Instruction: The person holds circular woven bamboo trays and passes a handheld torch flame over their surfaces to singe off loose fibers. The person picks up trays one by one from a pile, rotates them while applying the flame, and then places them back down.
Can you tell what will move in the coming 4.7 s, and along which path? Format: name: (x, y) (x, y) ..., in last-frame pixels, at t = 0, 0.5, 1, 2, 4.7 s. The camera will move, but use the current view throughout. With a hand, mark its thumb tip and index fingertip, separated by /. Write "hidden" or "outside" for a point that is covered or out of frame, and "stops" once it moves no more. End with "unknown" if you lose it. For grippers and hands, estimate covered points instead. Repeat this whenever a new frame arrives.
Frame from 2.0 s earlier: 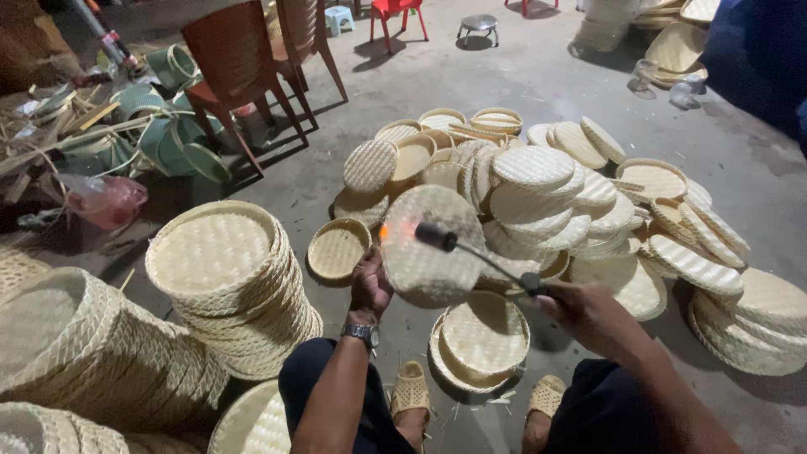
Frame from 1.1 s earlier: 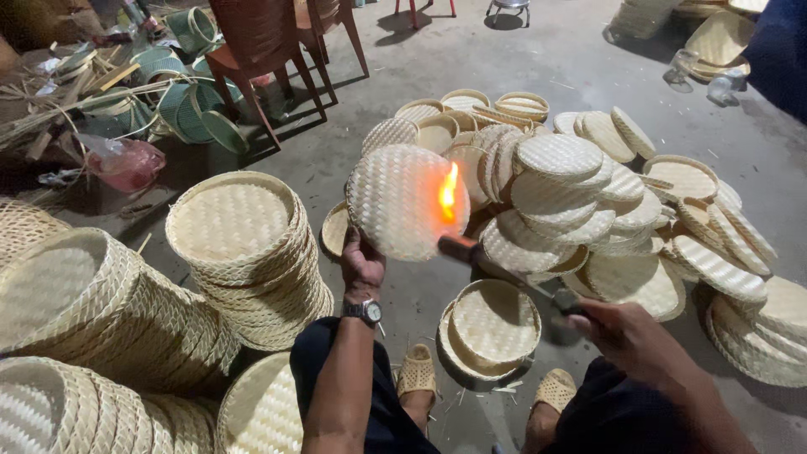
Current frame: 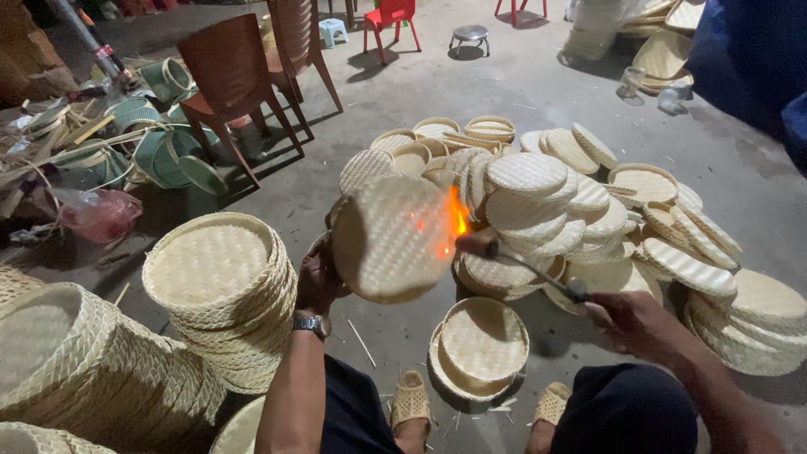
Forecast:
handheld gas torch: (530, 265) (525, 227) (519, 233) (488, 280) (527, 247)
round woven bamboo tray: (393, 238) (409, 248) (411, 246) (409, 242) (249, 428)
left hand: (332, 245)/(344, 234) (354, 255)/(361, 239) (357, 249)/(366, 236) (356, 244)/(368, 231) (301, 423)/(295, 412)
right hand: (586, 308)/(579, 302) (586, 266)/(579, 263) (581, 268)/(575, 269) (550, 304)/(542, 300) (571, 282)/(574, 282)

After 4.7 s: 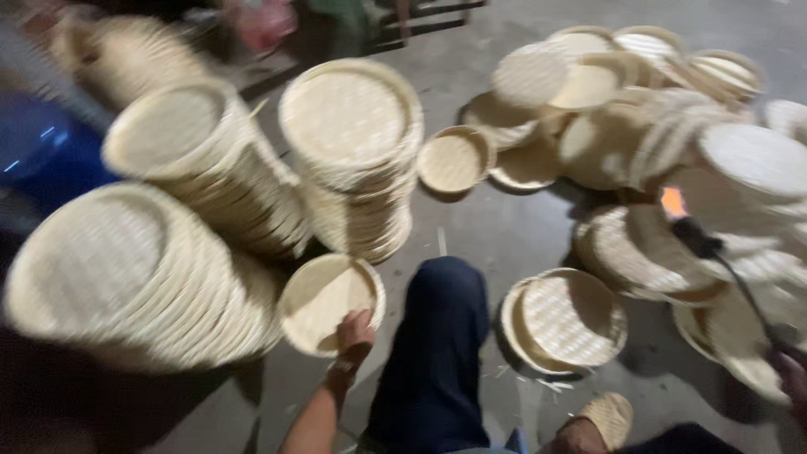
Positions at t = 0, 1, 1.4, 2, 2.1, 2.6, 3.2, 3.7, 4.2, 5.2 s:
handheld gas torch: (735, 280) outside outside outside outside (728, 299) (737, 289) (790, 292) (802, 286) (765, 247)
round woven bamboo tray: (572, 318) (579, 325) (585, 324) (575, 290) (581, 250) (579, 132) (588, 151) (594, 177) (600, 198) (604, 226)
left hand: (373, 315)/(370, 303) (561, 340)/(549, 337) (575, 335)/(564, 336) (563, 303)/(558, 309) (562, 276)/(558, 282) (538, 179)/(538, 183) (540, 187)/(539, 193) (548, 198)/(542, 207) (551, 206)/(540, 210) (556, 216)/(559, 211)
right hand: (779, 361)/(780, 359) outside outside outside outside (765, 391)/(770, 379) (796, 374)/(795, 378) outside outside outside/(801, 324)

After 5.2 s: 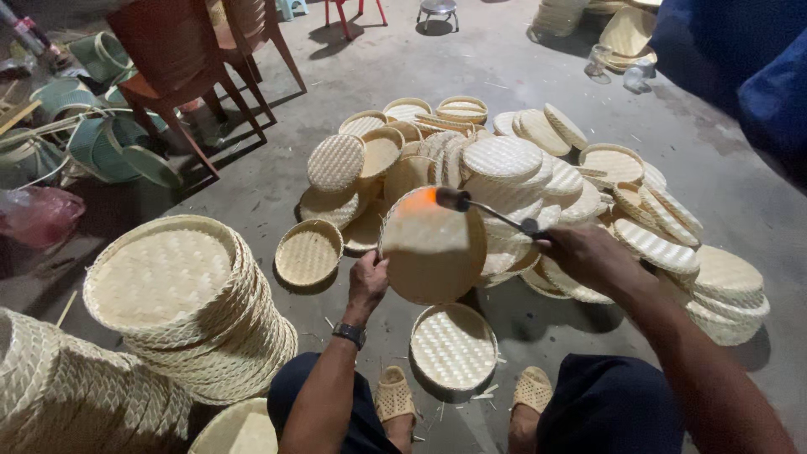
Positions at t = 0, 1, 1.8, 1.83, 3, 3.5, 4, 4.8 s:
handheld gas torch: (498, 214) (475, 215) (547, 173) (549, 174) (543, 189) (474, 274) (485, 279) (509, 273)
round woven bamboo tray: (432, 246) (427, 233) (440, 229) (447, 232) (482, 285) (412, 225) (381, 212) (394, 239)
left hand: (386, 258)/(388, 253) (381, 254)/(383, 252) (418, 287)/(424, 280) (426, 292)/(432, 285) (407, 271)/(417, 268) (372, 263)/(374, 256) (352, 263)/(347, 254) (339, 265)/(342, 261)
right hand: (542, 246)/(541, 247) (522, 255)/(516, 249) (557, 239)/(566, 244) (555, 237)/(563, 240) (578, 251)/(575, 240) (526, 304)/(518, 299) (533, 308)/(536, 308) (554, 304)/(557, 302)

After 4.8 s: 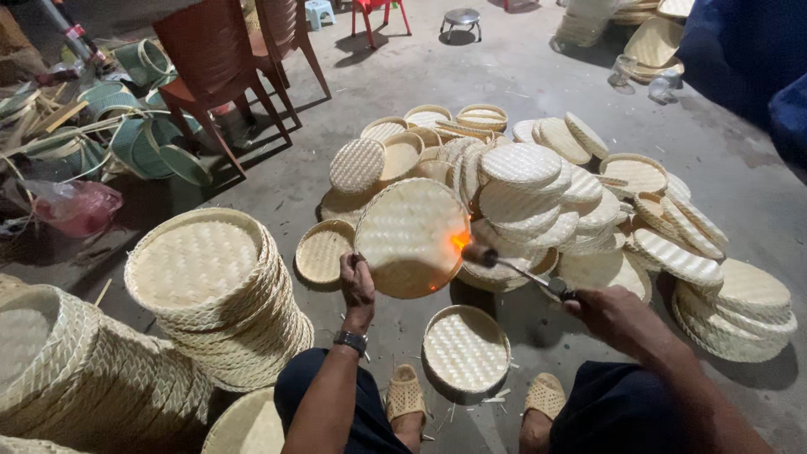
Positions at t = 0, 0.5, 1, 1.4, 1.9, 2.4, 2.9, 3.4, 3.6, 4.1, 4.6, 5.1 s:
handheld gas torch: (525, 272) (530, 266) (520, 262) (529, 279) (513, 276) (528, 270) (506, 268) (500, 275) (497, 294) (531, 240) (543, 239) (547, 262)
round woven bamboo tray: (412, 237) (413, 251) (413, 257) (410, 258) (403, 273) (433, 288) (434, 272) (426, 254) (421, 253) (427, 255) (423, 243) (410, 229)
left hand: (359, 260)/(362, 257) (363, 247)/(362, 238) (383, 244)/(385, 230) (400, 243)/(410, 218) (407, 249)/(402, 231) (393, 258)/(409, 259) (385, 260)/(397, 252) (387, 258)/(393, 246) (376, 257)/(384, 246) (362, 256)/(371, 244) (357, 251)/(364, 236) (352, 244)/(353, 225)
right hand: (569, 304)/(572, 303) (576, 303)/(575, 297) (574, 310)/(567, 299) (586, 318)/(589, 334) (570, 313)/(565, 319) (568, 304)/(575, 322) (561, 311)/(549, 309) (551, 319)/(543, 311) (556, 326)/(545, 316) (584, 279)/(574, 275) (596, 289)/(586, 279) (598, 304)/(594, 302)

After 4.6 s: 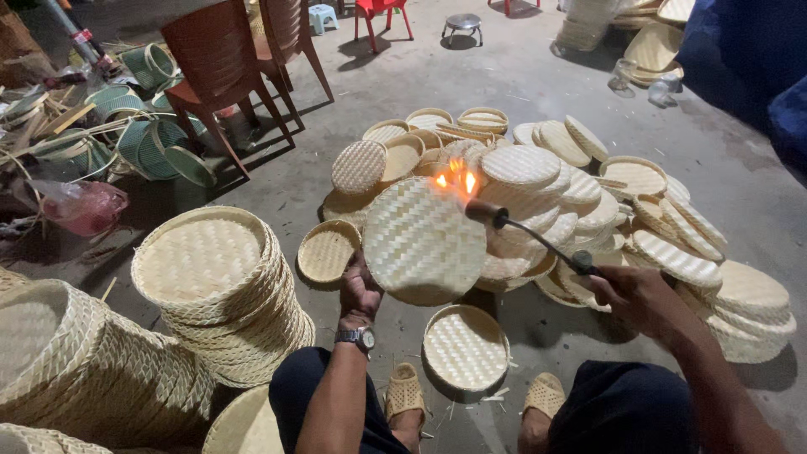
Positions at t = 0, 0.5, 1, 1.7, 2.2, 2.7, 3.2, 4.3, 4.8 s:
handheld gas torch: (540, 237) (544, 259) (516, 294) (498, 235) (489, 263) (487, 272) (502, 290) hidden hidden
round woven bamboo tray: (424, 241) (411, 227) (407, 223) (438, 247) (431, 240) (427, 244) (421, 237) (256, 430) (233, 434)
left hand: (360, 249)/(366, 234) (354, 241)/(355, 223) (354, 243)/(353, 228) (389, 244)/(399, 235) (381, 243)/(388, 232) (380, 243)/(387, 232) (372, 243)/(373, 228) (308, 451)/(311, 447) (283, 448)/(286, 444)
right hand: (591, 285)/(582, 276) (592, 300)/(590, 298) (577, 333)/(569, 328) (557, 277)/(548, 269) (551, 307)/(543, 300) (548, 308)/(535, 297) (561, 322)/(555, 316) unknown

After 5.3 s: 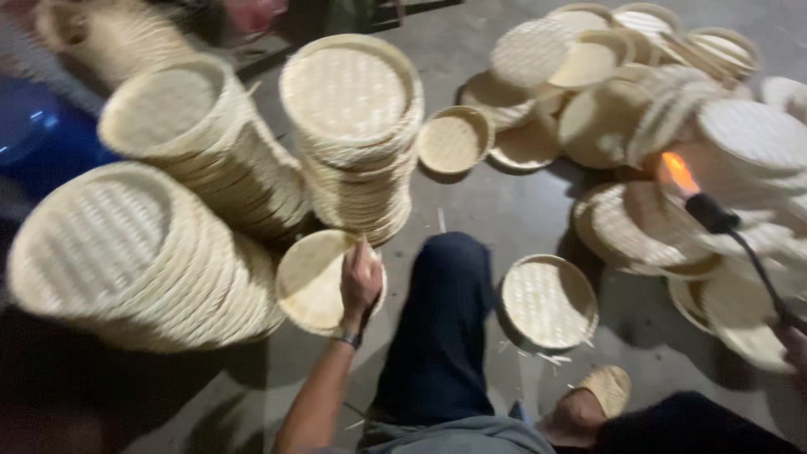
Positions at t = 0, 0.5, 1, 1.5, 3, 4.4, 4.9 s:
handheld gas torch: (753, 262) outside outside outside (716, 235) (782, 222) (790, 222)
round woven bamboo tray: (550, 301) (550, 301) (565, 304) (572, 297) (557, 83) (592, 130) (588, 150)
left hand: (379, 257)/(366, 230) (549, 257)/(539, 245) (565, 307)/(556, 303) (556, 286)/(547, 288) (519, 141)/(505, 135) (534, 148)/(526, 155) (532, 154)/(518, 152)
right hand: (768, 329)/(766, 329) outside outside outside (753, 321)/(750, 308) outside outside

